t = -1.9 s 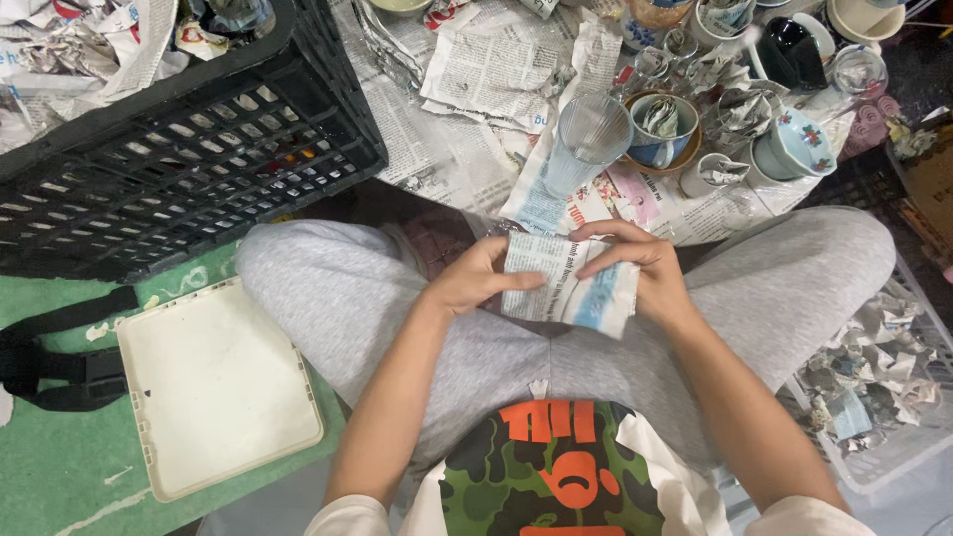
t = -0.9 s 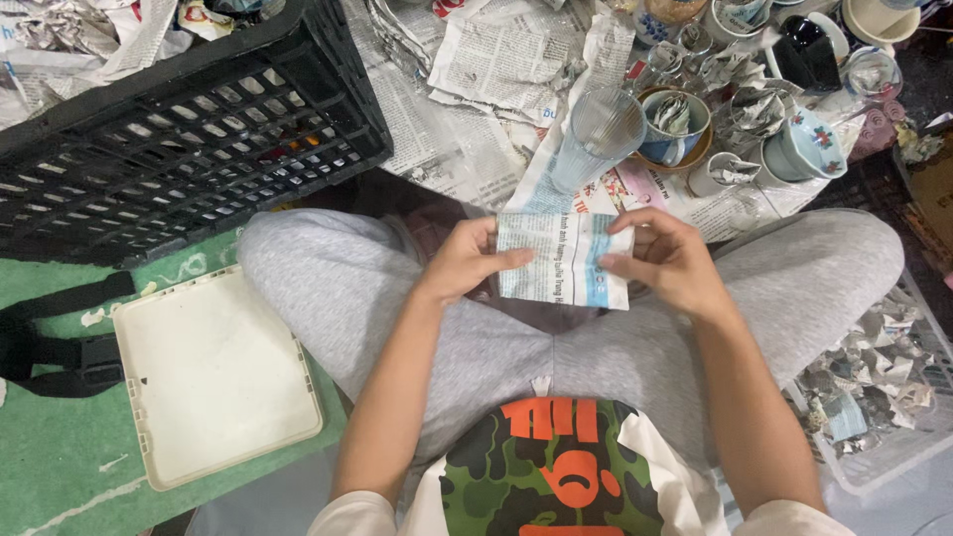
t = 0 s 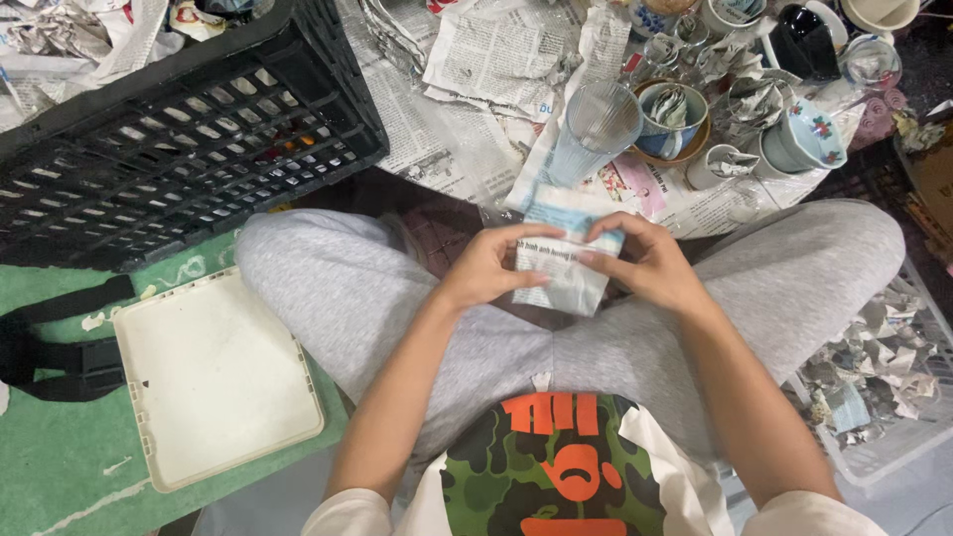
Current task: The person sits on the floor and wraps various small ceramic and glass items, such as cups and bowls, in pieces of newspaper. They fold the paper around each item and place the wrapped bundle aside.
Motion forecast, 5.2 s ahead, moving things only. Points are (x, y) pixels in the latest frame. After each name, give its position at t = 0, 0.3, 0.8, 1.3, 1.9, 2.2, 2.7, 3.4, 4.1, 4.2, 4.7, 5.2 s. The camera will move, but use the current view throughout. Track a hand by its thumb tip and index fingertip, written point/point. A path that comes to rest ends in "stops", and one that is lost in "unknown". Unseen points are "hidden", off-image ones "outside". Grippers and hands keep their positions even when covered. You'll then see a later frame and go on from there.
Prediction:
newspaper piece with blue stripe: (566, 250) (566, 233) (565, 247) (572, 245) (571, 252) (566, 256) (570, 267) (560, 252) (677, 137) (667, 106) (580, 119) (579, 121)
left hand: (548, 284)/(561, 235) (552, 273)/(552, 212) (541, 267)/(547, 237) (547, 265)/(544, 202) (550, 265)/(556, 241) (545, 257)/(555, 235) (538, 275)/(562, 254) (541, 248)/(549, 225) (536, 235)/(545, 218) stops
right hand: (587, 263)/(589, 243) (575, 290)/(569, 244) (579, 274)/(577, 234) (581, 263)/(588, 240) (582, 262)/(581, 250) (588, 261)/(584, 234) (599, 274)/(589, 257) (573, 282)/(568, 236) (690, 148)/(717, 112) (689, 125)/(724, 79) (606, 137)/(601, 95) (590, 148)/(593, 122)

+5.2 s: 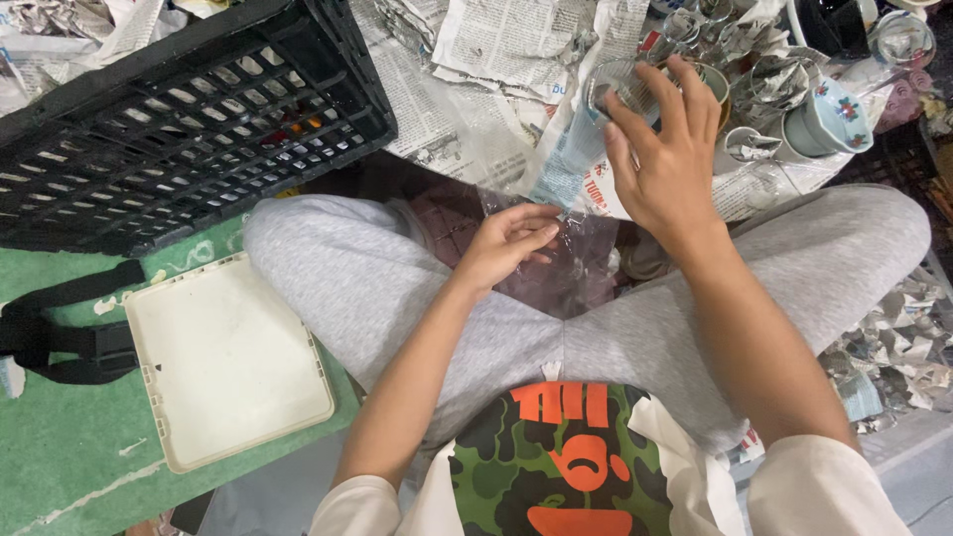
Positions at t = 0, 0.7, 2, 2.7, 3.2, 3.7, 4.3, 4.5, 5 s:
newspaper piece with blue stripe: (599, 104) (614, 115) hidden hidden hidden outside hidden hidden hidden
tall clear ribbed glass: (603, 112) (603, 112) hidden hidden hidden outside outside stops
left hand: (552, 229)/(559, 211) (556, 236)/(561, 214) (545, 125)/(550, 93) (563, 145)/(572, 123) (565, 133)/(569, 118) (556, 140)/(560, 128) (556, 130)/(561, 119) (556, 132)/(563, 119) (558, 153)/(558, 124)
right hand: (609, 133)/(613, 105) (595, 153)/(622, 99) unknown

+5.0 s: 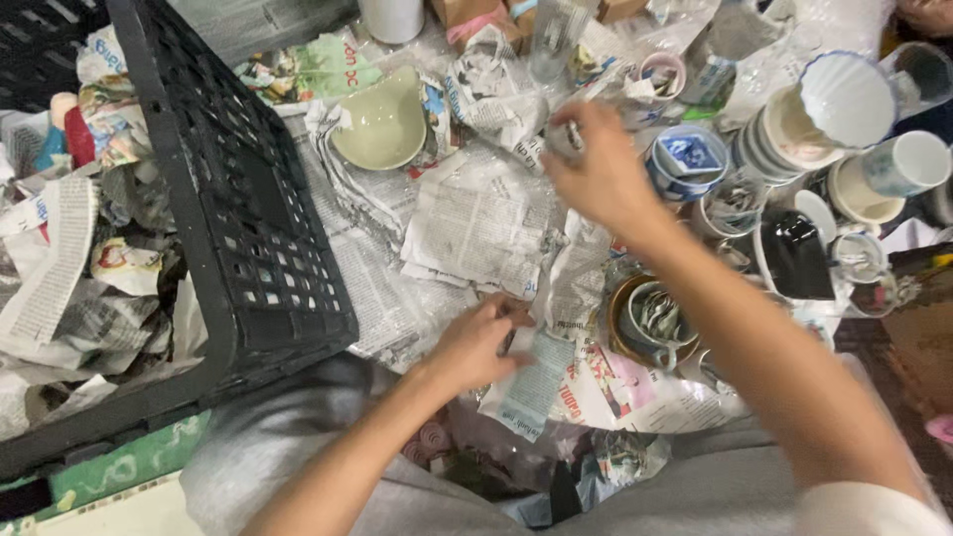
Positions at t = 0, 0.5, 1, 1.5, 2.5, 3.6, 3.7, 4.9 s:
crumpled newspaper sheet with red and blue headlines: (566, 138) (583, 106) (532, 202) (503, 336) (514, 377) (526, 381) (527, 387) (511, 438)
left hand: (532, 365)/(531, 327) (523, 384)/(535, 338) (497, 304)/(513, 283) (483, 383)/(509, 363) (493, 422)/(501, 390) (502, 420)/(539, 396) (477, 412)/(535, 389) (466, 409)/(497, 382)
right hand: (553, 161)/(564, 123) (539, 150)/(563, 120) (529, 313)/(533, 267) (538, 489)/(539, 468) (544, 434)/(533, 415) (554, 448)/(547, 419) (554, 446)/(547, 417) outside

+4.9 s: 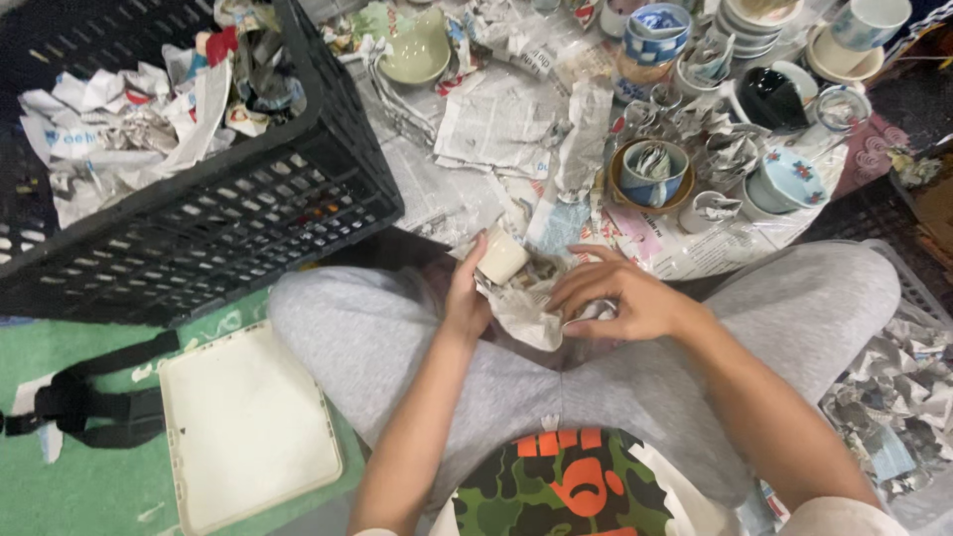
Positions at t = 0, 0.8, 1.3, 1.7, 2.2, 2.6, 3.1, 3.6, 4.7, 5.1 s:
small cream ribbed cup: (502, 258) (501, 250) (509, 252) (527, 265) (544, 283) (550, 274) (557, 269) (578, 239) (565, 221) (565, 221)
crumpled newspaper sheet with red and blue headlines: (529, 302) (540, 324) (542, 326) (541, 334) (535, 341) (539, 340) (532, 330) (525, 301) (517, 309) (539, 304)
left hand: (481, 234)/(507, 224) (470, 234)/(503, 232) (480, 236)/(508, 233) (508, 251)/(518, 235) (533, 274)/(536, 241) (514, 249)/(540, 254) (508, 248)/(530, 254) (507, 270)/(503, 249) (487, 258)/(481, 237) (498, 270)/(478, 217)
right hand: (575, 336)/(570, 327) (550, 311)/(547, 269) (558, 277)/(560, 234) (563, 263)/(584, 221) (566, 274)/(562, 253) (570, 267)/(565, 240) (578, 257)/(565, 241) (593, 230)/(598, 214) (545, 305)/(558, 221) (563, 273)/(567, 235)

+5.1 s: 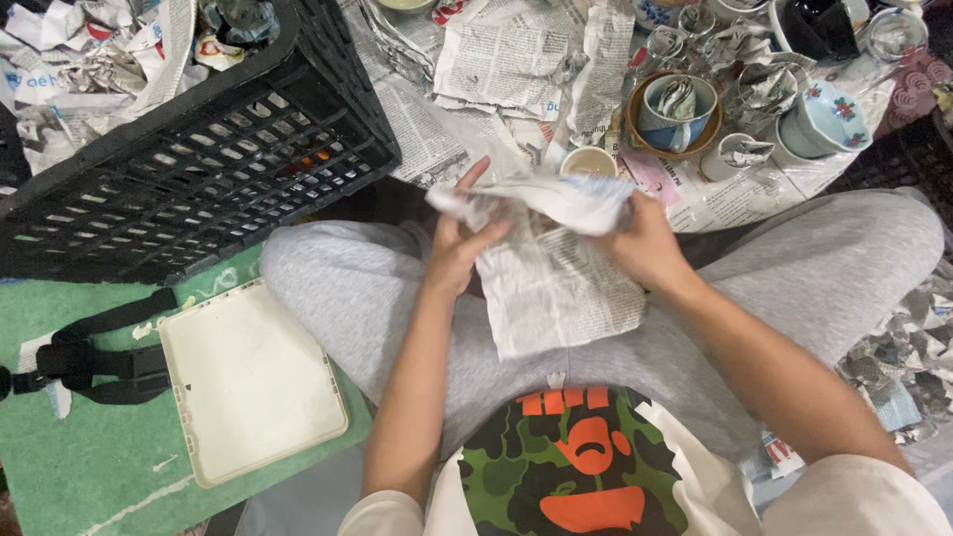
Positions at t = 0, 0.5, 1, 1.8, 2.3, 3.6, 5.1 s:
crumpled newspaper sheet with red and blue headlines: (551, 265) (560, 257) (558, 275) (566, 325) (573, 279) (546, 259) (594, 257)
left hand: (507, 228)/(486, 169) (501, 226)/(502, 204) (487, 248)/(494, 247) (514, 316)/(544, 295) (540, 297)/(567, 271) (532, 262)/(537, 241) (541, 274)/(556, 258)
right hand: (578, 232)/(584, 189) (597, 218)/(591, 194) (608, 245)/(606, 241) (624, 268)/(613, 281) (604, 221)/(589, 182) (573, 269)/(569, 253) (599, 234)/(591, 202)

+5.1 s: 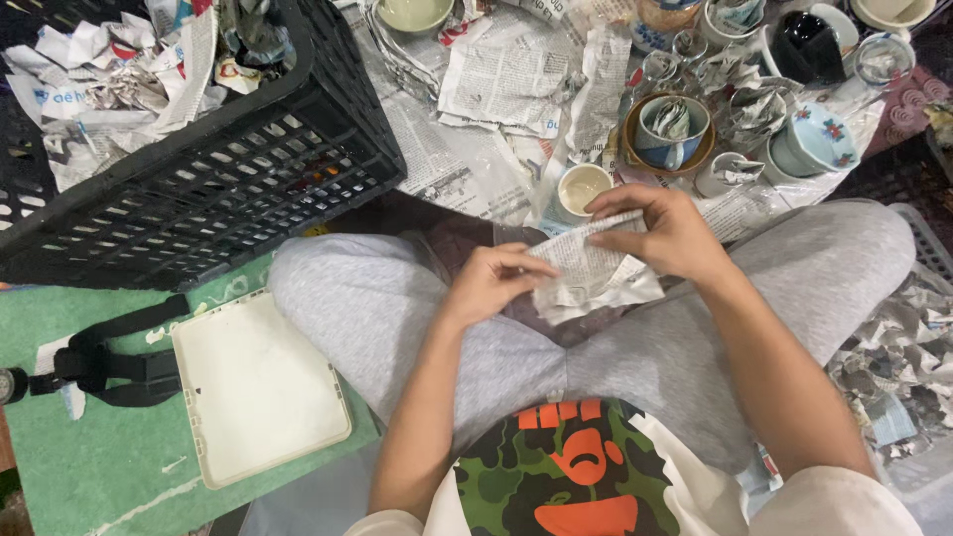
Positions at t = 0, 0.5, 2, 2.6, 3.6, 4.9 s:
crumpled newspaper sheet with red and blue headlines: (591, 270) (597, 309) (568, 260) (560, 278) (565, 265) (551, 260)
left hand: (540, 285)/(554, 269) (554, 337)/(590, 321) (528, 248)/(541, 236) (544, 270)/(553, 257) (547, 277)/(561, 259) (540, 249)/(550, 246)
right hand: (596, 247)/(588, 216) (584, 288)/(562, 249) (590, 251)/(577, 229) (586, 270)/(572, 266) (574, 265)/(565, 213) (555, 266)/(561, 243)

